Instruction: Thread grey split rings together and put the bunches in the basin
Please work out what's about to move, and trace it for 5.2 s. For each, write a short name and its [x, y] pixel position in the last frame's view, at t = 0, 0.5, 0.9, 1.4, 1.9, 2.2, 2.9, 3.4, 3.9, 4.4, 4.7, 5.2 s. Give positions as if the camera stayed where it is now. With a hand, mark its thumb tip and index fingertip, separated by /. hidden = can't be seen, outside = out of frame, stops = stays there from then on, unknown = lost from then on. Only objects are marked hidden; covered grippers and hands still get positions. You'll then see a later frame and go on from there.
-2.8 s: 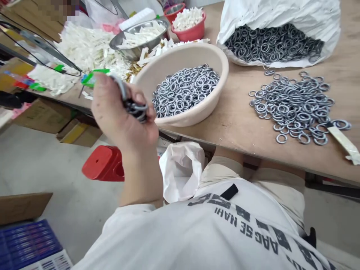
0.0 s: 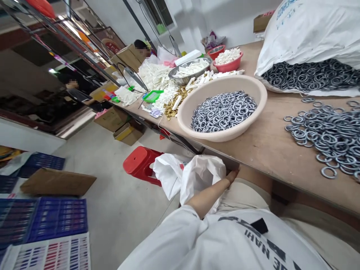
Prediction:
small knife with cream handle: outside outside outside outside outside outside [349, 167] [328, 175] [340, 171] [334, 166] [340, 170] [331, 170]
bunch of grey rings: hidden hidden hidden hidden hidden [328, 172] [319, 182] [310, 168] [302, 163] [300, 165] [299, 165] [302, 168]

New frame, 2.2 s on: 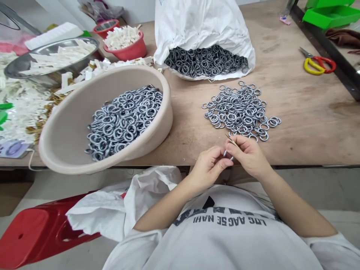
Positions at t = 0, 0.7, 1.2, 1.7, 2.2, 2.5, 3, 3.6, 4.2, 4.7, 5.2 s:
small knife with cream handle: [232, 141] [224, 151] [219, 160] [222, 154] [218, 152] [221, 154] [220, 155] [230, 149] [222, 148] [219, 164] [217, 166]
bunch of grey rings: [226, 153] [224, 164] [217, 153] [210, 152] [211, 153] [211, 154] [212, 156] [207, 147] [216, 157] stops
left hand: [232, 160]/[230, 161] [224, 162]/[226, 169] [219, 159]/[219, 169] [212, 155]/[214, 158] [221, 162]/[216, 163] [218, 162]/[215, 164] [217, 166]/[217, 169] [214, 153]/[218, 151] [222, 163]/[223, 165] [220, 163]/[219, 166] [218, 163]/[217, 167]
right hand: [226, 145]/[227, 150] [220, 151]/[221, 151] [221, 163]/[230, 167] [221, 156]/[223, 156] [215, 153]/[220, 157] [221, 155]/[225, 158] [224, 151]/[233, 159] [229, 148]/[230, 153] [225, 153]/[227, 154] [222, 165]/[231, 172] [220, 167]/[230, 174]

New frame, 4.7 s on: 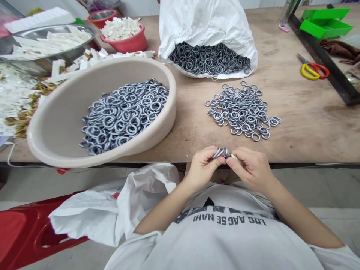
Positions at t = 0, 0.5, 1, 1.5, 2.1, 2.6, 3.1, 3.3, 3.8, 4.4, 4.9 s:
small knife with cream handle: [232, 156] [230, 158] [237, 134] [232, 143] [228, 152] [227, 155] [246, 135] [239, 135] [243, 143] [231, 150] [221, 116]
bunch of grey rings: [221, 153] [220, 152] [210, 149] [215, 146] [216, 147] [220, 148] [213, 144] [206, 141] [220, 145] [216, 146] [197, 142]
left hand: [227, 158]/[225, 161] [225, 158]/[223, 163] [215, 156]/[219, 160] [222, 150]/[221, 153] [217, 142]/[219, 154] [223, 146]/[222, 158] [220, 147]/[218, 148] [215, 143]/[213, 145] [228, 149]/[229, 150] [224, 150]/[223, 151] [206, 143]/[206, 145]
right hand: [229, 160]/[237, 167] [227, 162]/[236, 169] [233, 137]/[238, 136] [224, 143]/[227, 151] [222, 154]/[229, 158] [223, 156]/[230, 163] [240, 138]/[245, 133] [238, 137]/[241, 138] [231, 145]/[232, 148] [227, 155]/[234, 161] [219, 123]/[222, 115]

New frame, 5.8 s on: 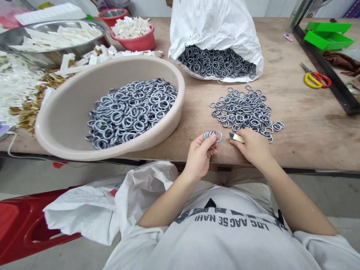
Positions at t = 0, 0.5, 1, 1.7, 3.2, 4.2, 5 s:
small knife with cream handle: [237, 137] [230, 138] [226, 147] [230, 142] [239, 138] [230, 155] [209, 101]
bunch of grey rings: [211, 136] [217, 142] [218, 141] [215, 143] hidden hidden hidden
bunch of grey rings: hidden hidden hidden hidden [228, 141] [225, 150] [205, 152]
left hand: [216, 136]/[217, 138] [224, 143]/[222, 151] [221, 141]/[218, 150] [221, 143]/[220, 151] [229, 141]/[226, 147] [228, 158]/[226, 161] [208, 156]/[205, 147]
right hand: [232, 138]/[236, 136] [222, 141]/[221, 141] [221, 151]/[230, 155] [216, 148]/[213, 135] [230, 140]/[230, 143] [229, 160]/[237, 167] [207, 104]/[215, 102]

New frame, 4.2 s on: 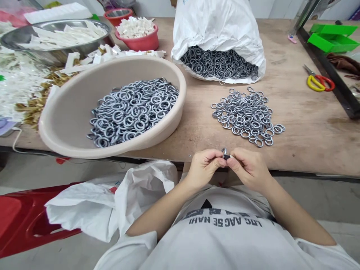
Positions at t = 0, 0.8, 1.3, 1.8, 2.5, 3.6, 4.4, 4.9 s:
small knife with cream handle: [229, 157] [211, 102] [217, 129] [218, 140] [210, 113] [218, 141] [221, 118] [221, 128]
bunch of grey rings: [224, 152] [205, 153] [207, 137] [208, 140] [202, 145] [212, 151] [199, 152] [199, 148]
left hand: [227, 160]/[225, 163] [207, 157]/[205, 148] [208, 131]/[211, 140] [207, 130]/[209, 145] [201, 138]/[208, 144] [210, 139]/[213, 154] [196, 140]/[204, 157] [199, 136]/[205, 141]
right hand: [228, 162]/[237, 169] [208, 105]/[216, 103] [207, 131]/[215, 139] [212, 142]/[218, 143] [207, 119]/[212, 114] [211, 144]/[213, 143] [214, 122]/[220, 122] [208, 129]/[211, 131]

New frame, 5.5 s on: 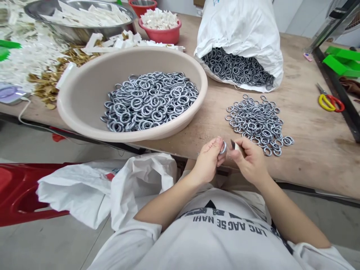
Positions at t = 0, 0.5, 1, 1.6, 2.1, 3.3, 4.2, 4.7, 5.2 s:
small knife with cream handle: [235, 146] [230, 157] [245, 160] [280, 170] [279, 149] [253, 134] [250, 163] [237, 168] [249, 134]
bunch of grey rings: [223, 149] [226, 151] [208, 162] [206, 190] [144, 79] hidden hidden hidden hidden
bunch of grey rings: hidden hidden hidden hidden hidden hidden [240, 161] [234, 163] [228, 167]
left hand: [224, 137]/[222, 151] [228, 141]/[225, 155] [210, 148]/[207, 160] [219, 176]/[217, 170] [157, 80]/[153, 80] [232, 135]/[235, 130] [240, 154]/[239, 161] [236, 154]/[232, 165] [230, 159]/[230, 171]
right hand: [229, 149]/[230, 150] [228, 159]/[234, 165] [237, 165]/[238, 163] [274, 179]/[266, 171] [273, 150]/[270, 150] [248, 137]/[247, 133] [239, 166]/[236, 152] [235, 175]/[238, 176] [240, 137]/[242, 139]

